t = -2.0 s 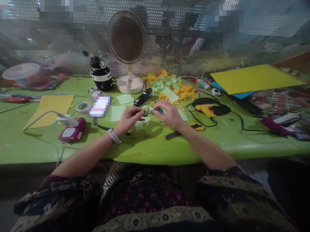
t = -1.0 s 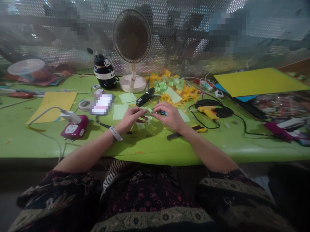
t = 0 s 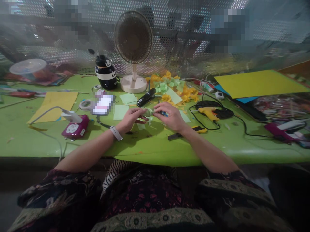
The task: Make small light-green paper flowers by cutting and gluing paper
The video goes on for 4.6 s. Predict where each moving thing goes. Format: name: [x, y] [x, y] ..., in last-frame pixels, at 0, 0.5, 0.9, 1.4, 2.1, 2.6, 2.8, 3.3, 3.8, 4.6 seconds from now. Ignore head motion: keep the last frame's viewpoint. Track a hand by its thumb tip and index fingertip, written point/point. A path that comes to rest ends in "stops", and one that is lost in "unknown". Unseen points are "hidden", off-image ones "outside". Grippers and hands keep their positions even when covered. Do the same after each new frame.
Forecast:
light-green paper flower: [149, 112] [152, 106] [152, 105] [150, 105] [149, 100] [163, 104] [166, 75] hidden hidden hidden
left hand: [148, 110]/[147, 113] [140, 102]/[141, 104] [150, 113]/[149, 110] [145, 110]/[147, 107] [145, 112]/[149, 105] [136, 100]/[137, 98] [137, 102]/[138, 99] [130, 96]/[132, 95] [120, 86]/[124, 89] [129, 113]/[122, 108]
right hand: [153, 114]/[153, 114] [158, 108]/[158, 109] [157, 109]/[156, 111] [157, 110]/[152, 109] [156, 112]/[153, 106] [161, 110]/[160, 111] [169, 79]/[168, 80] [160, 100]/[158, 98] [153, 113]/[152, 112] [173, 108]/[173, 106]

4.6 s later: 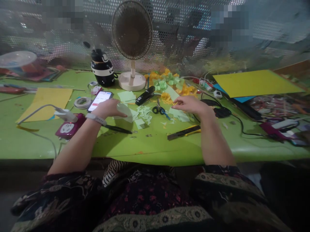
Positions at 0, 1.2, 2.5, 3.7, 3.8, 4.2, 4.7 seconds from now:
light-green paper square: [124, 111] [147, 92] [144, 106] stops
left hand: [128, 112]/[120, 107] [139, 99]/[143, 92] [147, 110]/[148, 107] [146, 109]/[144, 110] [146, 108]/[144, 110] [147, 109]/[144, 109] [147, 110]/[144, 107]
right hand: [172, 107]/[173, 104] [157, 107]/[156, 87] [149, 105]/[153, 108] [146, 107]/[155, 112] [147, 107]/[155, 112] [147, 107]/[154, 112] [145, 111]/[151, 113]

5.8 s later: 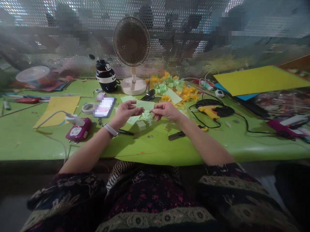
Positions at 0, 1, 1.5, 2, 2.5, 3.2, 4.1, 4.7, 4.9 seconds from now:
left hand: [142, 109]/[138, 103] [143, 109]/[138, 112] [146, 111]/[144, 112] [148, 112]/[147, 114] [148, 111]/[147, 115] [148, 113]/[148, 117] [149, 115]/[144, 119] [148, 112]/[142, 113] [146, 110]/[140, 112]
right hand: [150, 113]/[152, 113] [151, 113]/[147, 104] [145, 110]/[148, 111] [146, 109]/[149, 111] [147, 109]/[149, 111] [146, 108]/[149, 112] [146, 108]/[150, 112] [149, 105]/[150, 110] [159, 103]/[162, 106]

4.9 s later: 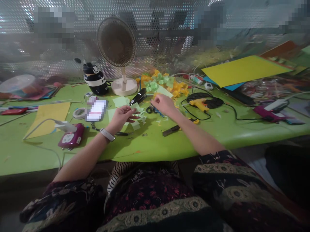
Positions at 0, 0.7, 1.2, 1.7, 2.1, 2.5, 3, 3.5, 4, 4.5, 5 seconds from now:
light-green paper square: [134, 108] [133, 107] [134, 109] [134, 108] [134, 107] [133, 106] [132, 104] [129, 101] stops
black-handled scissors: [152, 109] [152, 109] [151, 109] [154, 108] [156, 108] [157, 109] [150, 105] [143, 109] stops
left hand: [138, 109]/[132, 112] [136, 109]/[132, 111] [137, 111]/[134, 113] [136, 110]/[131, 111] [136, 109]/[130, 110] [134, 108]/[130, 109] [133, 106]/[127, 108] [131, 103]/[126, 105] [132, 103]/[127, 106] [132, 103]/[126, 106] [129, 103]/[125, 104]
right hand: [151, 101]/[154, 104] [161, 107]/[163, 107] [154, 113]/[159, 111] [160, 112]/[161, 108] [162, 113]/[164, 113] [163, 114]/[166, 113] [148, 108]/[154, 106] [141, 115]/[146, 112] stops

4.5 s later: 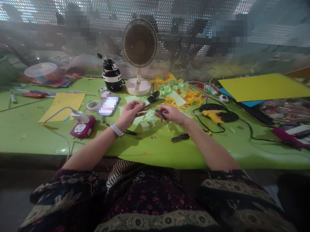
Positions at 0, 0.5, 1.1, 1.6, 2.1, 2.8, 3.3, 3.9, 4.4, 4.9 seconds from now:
light-green paper square: [144, 102] [144, 102] [145, 103] [144, 103] [144, 104] [143, 104] [141, 105] [144, 106] [146, 108] [136, 101]
black-handled scissors: [158, 112] [158, 112] [158, 112] [158, 112] [158, 112] [157, 112] [160, 107] [164, 111] [165, 112] [166, 113]
left hand: [146, 104]/[140, 106] [144, 103]/[139, 104] [145, 104]/[141, 104] [143, 102]/[140, 102] [143, 103]/[140, 102] [142, 102]/[140, 101] [138, 100]/[140, 101] [144, 110]/[142, 97] [148, 112]/[142, 95] [138, 101]/[134, 89]
right hand: [153, 115]/[159, 115] [153, 115]/[160, 115] [153, 116]/[159, 115] [152, 116]/[160, 116] [152, 116]/[160, 116] [152, 116]/[160, 116] [160, 112]/[166, 112] [163, 114]/[168, 115] [149, 114]/[154, 116] [153, 109]/[159, 112]

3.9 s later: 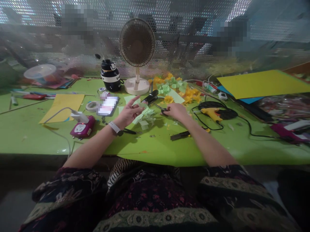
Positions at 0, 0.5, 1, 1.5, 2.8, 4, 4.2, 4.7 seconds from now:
light-green paper square: [142, 105] [144, 107] [135, 100] [134, 99] [136, 101] [139, 103] [140, 103] [154, 111]
left hand: [143, 109]/[141, 96] [147, 111]/[141, 94] [137, 100]/[132, 89] [134, 99]/[131, 94] [136, 101]/[134, 98] [139, 104]/[137, 101] [139, 104]/[138, 101] [151, 112]/[151, 109]
right hand: [162, 113]/[167, 113] [148, 113]/[152, 115] [151, 108]/[158, 111] [176, 101]/[177, 103] [186, 110]/[185, 106] unknown

